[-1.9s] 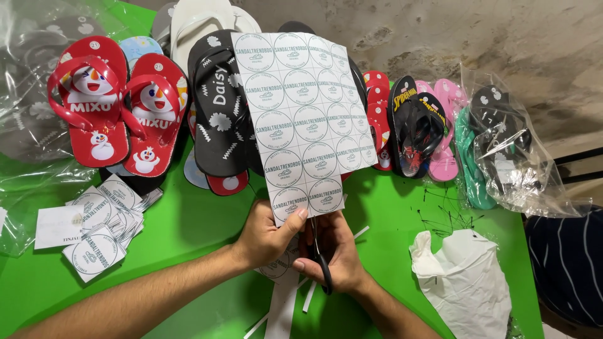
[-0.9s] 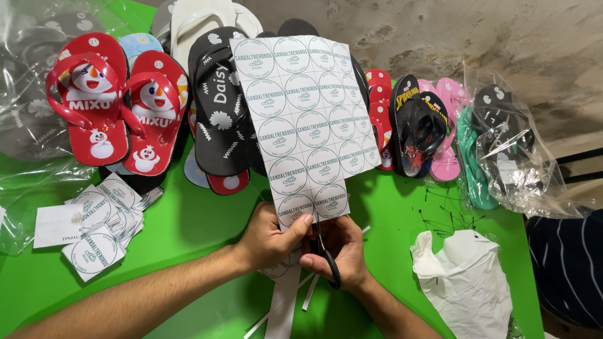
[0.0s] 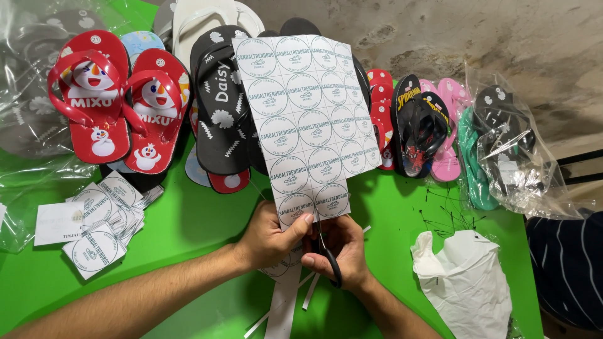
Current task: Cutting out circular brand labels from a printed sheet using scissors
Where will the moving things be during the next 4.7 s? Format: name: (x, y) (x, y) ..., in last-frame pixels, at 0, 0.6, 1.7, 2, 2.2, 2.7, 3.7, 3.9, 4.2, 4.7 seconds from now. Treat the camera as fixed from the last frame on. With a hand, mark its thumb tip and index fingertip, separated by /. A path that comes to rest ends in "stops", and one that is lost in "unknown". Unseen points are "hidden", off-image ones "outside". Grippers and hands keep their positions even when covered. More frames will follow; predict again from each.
left hand: (310, 217)/(310, 232) (309, 217)/(305, 230) (312, 220)/(307, 237) (312, 222)/(308, 237) (312, 222)/(308, 237) (312, 221)/(305, 234) (303, 211)/(280, 233) stops

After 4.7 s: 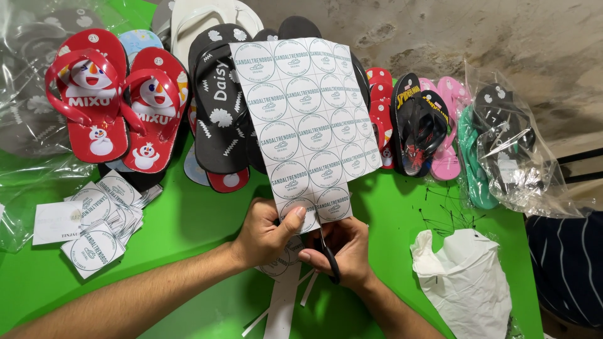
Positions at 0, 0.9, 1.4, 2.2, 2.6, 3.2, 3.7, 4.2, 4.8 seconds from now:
right hand: (299, 252)/(313, 230) (302, 253)/(312, 229) (301, 252)/(311, 233) (304, 252)/(309, 222) (302, 251)/(308, 227) (301, 251)/(306, 227) (306, 251)/(310, 212) stops

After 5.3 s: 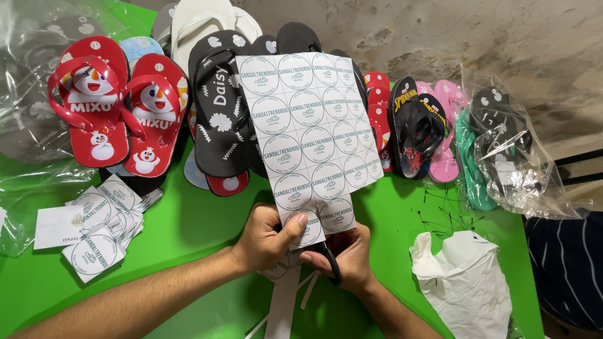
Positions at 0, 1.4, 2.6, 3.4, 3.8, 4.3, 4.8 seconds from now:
printed label sheet: (310, 139) (310, 140) (308, 133) (306, 133) (312, 136) (308, 134) (322, 147)
black-handled scissors: (327, 250) (328, 250) (323, 254) (346, 251) (344, 255) (350, 266) (334, 288)
left hand: (304, 218)/(280, 239) (304, 218)/(283, 239) (292, 207)/(275, 231) (282, 207)/(276, 226) (305, 244)/(314, 234) (309, 230)/(313, 226) (302, 211)/(300, 229)
right hand: (303, 254)/(308, 221) (303, 255)/(309, 228) (302, 262)/(317, 244) (324, 247)/(348, 224) (320, 248)/(339, 208) (326, 266)/(337, 211) (313, 287)/(317, 241)

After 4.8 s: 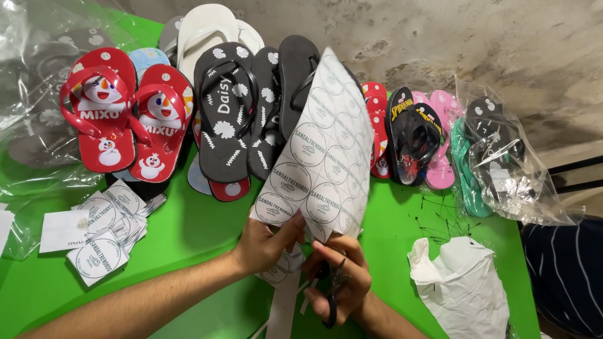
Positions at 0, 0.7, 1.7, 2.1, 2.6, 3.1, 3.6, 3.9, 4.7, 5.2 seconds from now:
printed label sheet: (322, 153) (342, 162) (339, 169) (343, 190) (347, 193) (342, 196) (342, 194) (341, 183) (334, 162) (335, 155)
black-handled scissors: (334, 291) (312, 285) (319, 290) (322, 265) (321, 257) (316, 264) (321, 264) (329, 266) (328, 267) (330, 261)
left hand: (302, 216)/(301, 233) (302, 220)/(305, 214) (282, 201)/(289, 207) (288, 211)/(282, 226) (296, 213)/(287, 227) (292, 224)/(282, 232) (296, 216)/(280, 233) (295, 218)/(279, 238) (302, 221)/(299, 231) (297, 208)/(296, 223)
right hand: (313, 290)/(317, 245) (292, 283)/(288, 251) (297, 315)/(288, 264) (306, 283)/(305, 241) (307, 265)/(305, 236) (296, 274)/(298, 241) (300, 274)/(305, 241) (306, 268)/(319, 240) (307, 275)/(310, 222) (308, 263)/(313, 224)

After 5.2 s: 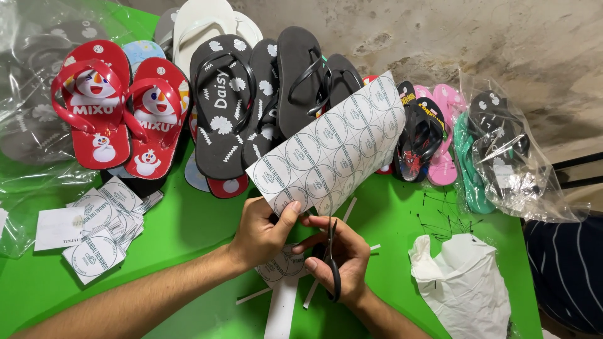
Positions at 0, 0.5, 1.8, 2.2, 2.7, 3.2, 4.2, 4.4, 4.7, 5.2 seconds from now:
printed label sheet: (335, 151) (332, 171) (339, 182) (342, 185) (347, 188) (346, 188) (342, 192) stops
black-handled scissors: (330, 258) (311, 286) (315, 253) stops
left hand: (296, 205)/(295, 219) (290, 208)/(278, 233) (299, 211)/(291, 229) (300, 215)/(295, 227) (304, 219)/(299, 229) (304, 220)/(307, 221) (305, 220)/(293, 231) stops
right hand: (307, 261)/(313, 221) (291, 306)/(277, 264) (297, 266)/(293, 238) (299, 266)/(297, 242) (299, 265)/(295, 250) (296, 264)/(295, 251) (298, 261)/(293, 251) (299, 262)/(294, 251) stops

